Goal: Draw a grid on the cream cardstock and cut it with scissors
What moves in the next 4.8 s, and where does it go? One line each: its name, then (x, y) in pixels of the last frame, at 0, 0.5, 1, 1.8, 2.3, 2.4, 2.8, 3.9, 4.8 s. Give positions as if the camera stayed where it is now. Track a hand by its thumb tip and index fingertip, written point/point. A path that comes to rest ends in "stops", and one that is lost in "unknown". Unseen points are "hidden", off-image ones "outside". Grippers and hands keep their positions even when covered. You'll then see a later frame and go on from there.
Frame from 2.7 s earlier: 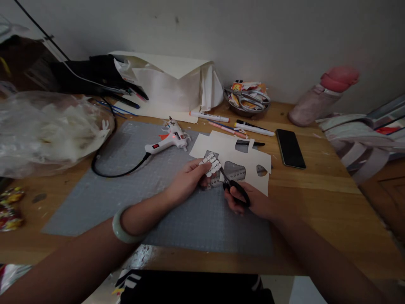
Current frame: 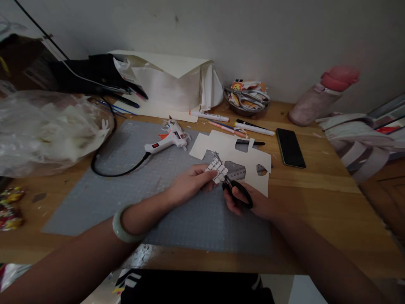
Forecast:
small cardstock piece with drawn grid: (218, 171) (220, 170) (219, 170) (214, 173) (213, 172) (213, 172) (208, 168) (209, 170) (204, 162)
left hand: (219, 171)/(214, 184) (224, 174)/(218, 190) (221, 171)/(218, 184) (219, 168)/(212, 183) (218, 167)/(213, 182) (218, 167)/(212, 182) (213, 163)/(206, 176) (215, 166)/(206, 178) (211, 159)/(206, 172)

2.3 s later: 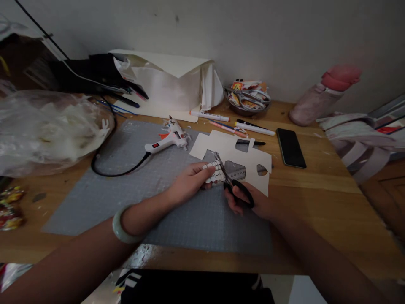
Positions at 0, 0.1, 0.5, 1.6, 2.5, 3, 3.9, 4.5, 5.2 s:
small cardstock piece with drawn grid: (213, 172) (213, 172) (208, 168) (209, 170) (204, 162) (205, 160) (205, 158) (207, 168) (206, 167)
left hand: (219, 167)/(213, 182) (218, 167)/(212, 182) (213, 163)/(206, 176) (215, 166)/(206, 178) (211, 159)/(206, 172) (214, 162)/(210, 174) (212, 160)/(209, 172) (216, 167)/(213, 178) (216, 170)/(213, 177)

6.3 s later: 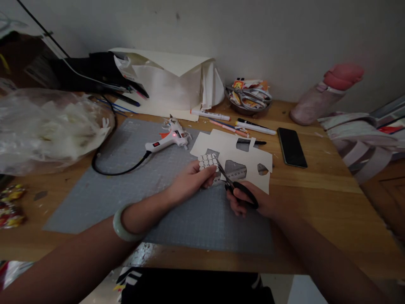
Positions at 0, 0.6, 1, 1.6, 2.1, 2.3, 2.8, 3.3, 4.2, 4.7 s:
small cardstock piece with drawn grid: (208, 164) (209, 164) (208, 164) (208, 164) (210, 160) (210, 160) (210, 159) (210, 161) (214, 170) (213, 169)
left hand: (218, 166)/(210, 180) (219, 167)/(210, 182) (218, 167)/(210, 182) (218, 168)/(209, 180) (217, 165)/(208, 177) (216, 165)/(207, 177) (217, 165)/(208, 176) (214, 163)/(211, 176) (223, 170)/(219, 184) (223, 170)/(221, 180)

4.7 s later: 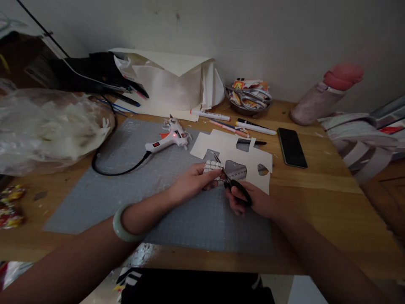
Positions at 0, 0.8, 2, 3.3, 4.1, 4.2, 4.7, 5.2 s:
small cardstock piece with drawn grid: (213, 170) (212, 170) (212, 168) (211, 167) (218, 171) (220, 171) stops
left hand: (223, 170)/(221, 180) (220, 175)/(215, 175) (217, 174)/(209, 191) (212, 163)/(210, 182) (226, 176)/(216, 192) (228, 178)/(217, 192) (229, 180)/(221, 192) (220, 167)/(218, 185)
right hand: (230, 187)/(236, 202) (236, 182)/(233, 201) (232, 191)/(239, 202) (231, 189)/(236, 202) stops

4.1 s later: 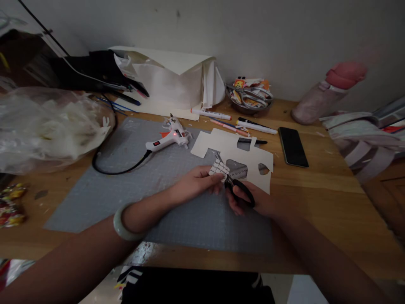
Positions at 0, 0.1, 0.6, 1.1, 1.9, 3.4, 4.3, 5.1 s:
black-handled scissors: (232, 183) (232, 183) (231, 183) (231, 182) (232, 184) (238, 175) (239, 178) (235, 182)
small cardstock piece with drawn grid: (219, 171) (220, 171) (222, 170) (222, 169) (221, 172) (223, 184) (219, 173) (216, 171)
left hand: (226, 175)/(217, 191) (229, 177)/(217, 191) (230, 179)/(221, 191) (221, 166)/(218, 185) (225, 170)/(218, 189) (226, 179)/(215, 191) (224, 173)/(220, 189) (222, 169)/(218, 187)
right hand: (231, 187)/(232, 202) (231, 188)/(232, 202) (232, 187)/(232, 203) (233, 186)/(232, 201) (232, 189)/(234, 203) (226, 190)/(232, 197) (239, 181)/(234, 201) (238, 186)/(238, 202)

